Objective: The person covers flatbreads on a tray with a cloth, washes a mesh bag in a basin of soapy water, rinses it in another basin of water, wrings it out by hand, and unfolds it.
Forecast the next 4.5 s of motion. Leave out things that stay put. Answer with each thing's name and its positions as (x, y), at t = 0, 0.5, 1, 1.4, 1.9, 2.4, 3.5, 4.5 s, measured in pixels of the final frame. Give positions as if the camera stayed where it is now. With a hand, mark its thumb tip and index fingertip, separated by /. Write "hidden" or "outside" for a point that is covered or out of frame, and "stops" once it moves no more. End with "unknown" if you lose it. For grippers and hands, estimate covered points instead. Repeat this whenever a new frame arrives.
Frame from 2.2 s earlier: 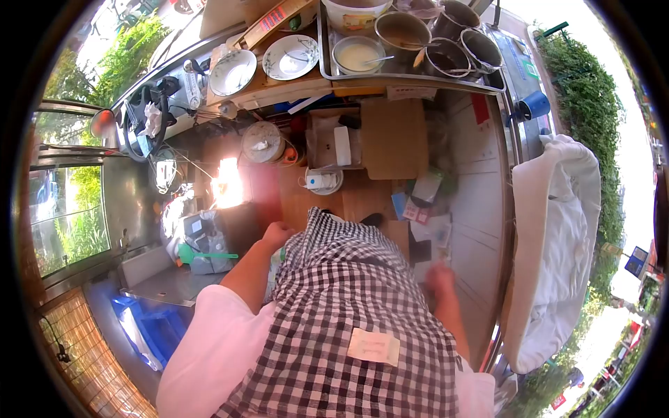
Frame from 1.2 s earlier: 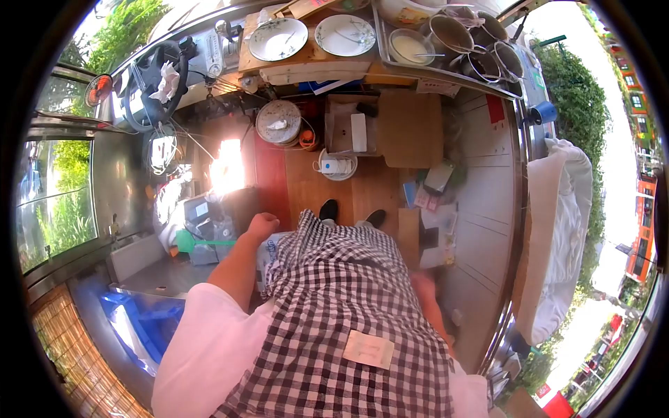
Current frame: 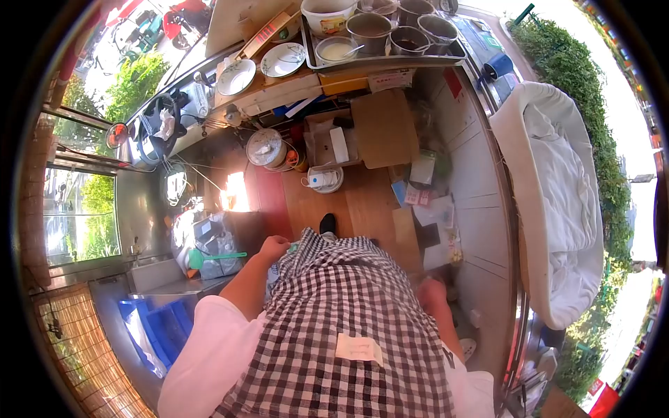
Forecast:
left hand: (289, 245)/(287, 243) (294, 244)/(291, 243) (294, 238)/(292, 236) (293, 239)/(290, 236) (292, 242)/(290, 240) (294, 240)/(293, 238) (282, 238)/(281, 239) (290, 214)/(291, 214)
right hand: (420, 289)/(423, 292) (422, 285)/(423, 287) (425, 278)/(422, 279) (424, 277)/(422, 279) (421, 280)/(418, 280) (424, 282)/(424, 283) (419, 267)/(418, 267) (417, 268)/(415, 270)

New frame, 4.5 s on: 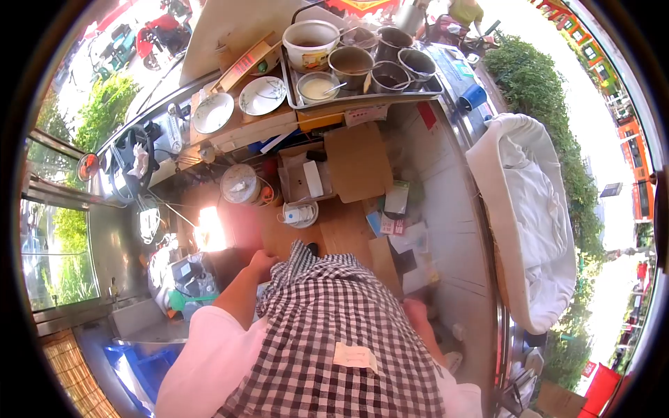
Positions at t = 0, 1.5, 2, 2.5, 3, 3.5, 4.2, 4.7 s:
left hand: (278, 260)/(278, 259) (304, 245)/(301, 245) (308, 257)/(305, 253) (299, 236)/(297, 236) (303, 226)/(301, 225) (305, 219)/(303, 218) (318, 216)/(315, 216) (326, 224)/(324, 221)
right hand: (404, 300)/(402, 302) (392, 328)/(390, 330) (400, 333)/(405, 330) (389, 328)/(388, 329) (381, 334)/(379, 336) (375, 329)/(374, 329) (374, 330)/(372, 328) (385, 334)/(384, 333)

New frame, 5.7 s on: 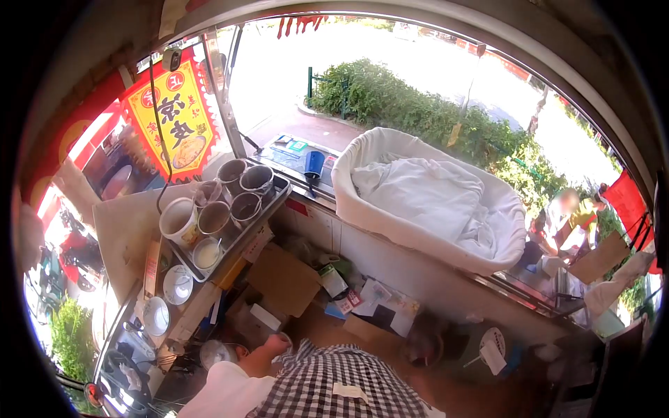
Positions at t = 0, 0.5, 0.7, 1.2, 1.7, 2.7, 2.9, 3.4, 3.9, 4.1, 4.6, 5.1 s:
left hand: (291, 344)/(288, 345) (286, 350)/(284, 350) (286, 347)/(285, 347) (285, 345)/(284, 342) (308, 340)/(308, 336) (380, 351)/(380, 347) (386, 336)/(387, 333) (401, 341)/(397, 337) (433, 374)/(429, 370) (443, 390)/(440, 386) (461, 407)/(459, 403) (491, 401)/(490, 397)
right hand: (406, 377)/(406, 377) (403, 373)/(403, 375) (402, 375)/(402, 377) (384, 405)/(383, 406) outside outside outside outside outside outside outside outside

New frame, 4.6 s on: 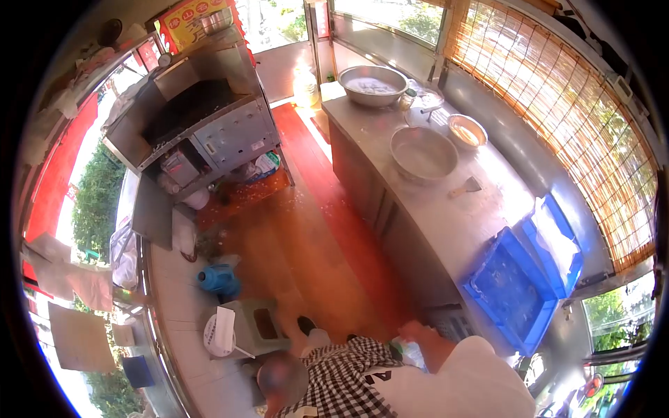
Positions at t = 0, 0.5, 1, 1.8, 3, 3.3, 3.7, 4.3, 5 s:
left hand: (281, 370)/(281, 374) (252, 327)/(250, 330) (244, 287)/(243, 277) (274, 187)/(270, 197) (331, 74)/(332, 74) (352, 70)/(353, 69) (364, 87)/(366, 87) (368, 79)/(373, 76) (366, 82)/(369, 84)
right hand: (404, 339)/(406, 338) (374, 304)/(375, 307) (377, 321)/(379, 322) (369, 144)/(367, 150) (371, 82)/(375, 84) (375, 70)/(380, 71) (374, 71)/(380, 74) (365, 86)/(372, 88) (369, 88)/(377, 89)

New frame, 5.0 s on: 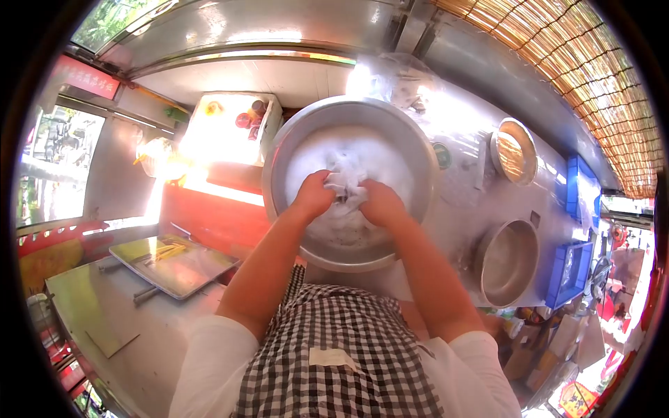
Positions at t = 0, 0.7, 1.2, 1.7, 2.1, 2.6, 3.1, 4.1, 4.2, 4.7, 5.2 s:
left hand: (334, 190)/(338, 182) (331, 185)/(319, 169) (341, 165)/(344, 168) (346, 160)/(359, 172) (339, 162)/(353, 177) (341, 161)/(356, 173) (342, 156)/(351, 176) (322, 155)/(337, 165) (320, 159)/(332, 164) (293, 162)/(306, 165) (325, 173)/(315, 160)
right hand: (364, 209)/(363, 183) (367, 201)/(372, 174) (338, 203)/(344, 186) (346, 176)/(347, 183) (339, 173)/(343, 185) (345, 168)/(346, 182) (346, 170)/(349, 185) (371, 153)/(365, 170) (379, 157)/(373, 171) (383, 186)/(380, 175) (403, 187)/(397, 165)

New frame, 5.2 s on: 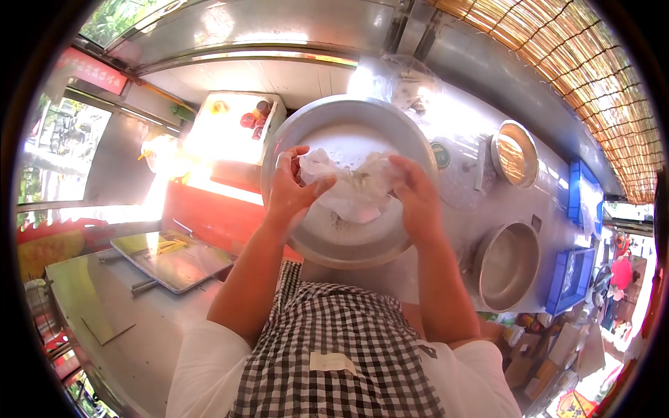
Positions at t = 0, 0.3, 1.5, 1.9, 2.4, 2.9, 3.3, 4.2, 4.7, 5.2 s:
white mesh bag: (351, 188) (351, 192) (351, 219) (357, 224) (358, 220) (358, 212) (347, 214) stops
left hand: (320, 167)/(312, 155) (330, 195)/(329, 181) (331, 203)/(330, 198) (342, 214)/(344, 207) (342, 206)/(342, 206) (349, 187)/(359, 205) (344, 186)/(354, 206) (338, 177)/(352, 196) (340, 180)/(351, 199) (328, 179)/(335, 194)
right hand: (397, 182)/(391, 160) (378, 193)/(378, 177) (377, 210)/(380, 190) (376, 216)/(381, 202) (374, 212)/(371, 199) (365, 192)/(362, 201) (359, 185)/(356, 201) (353, 191)/(350, 201) (349, 193)/(348, 202) (363, 191)/(358, 201)

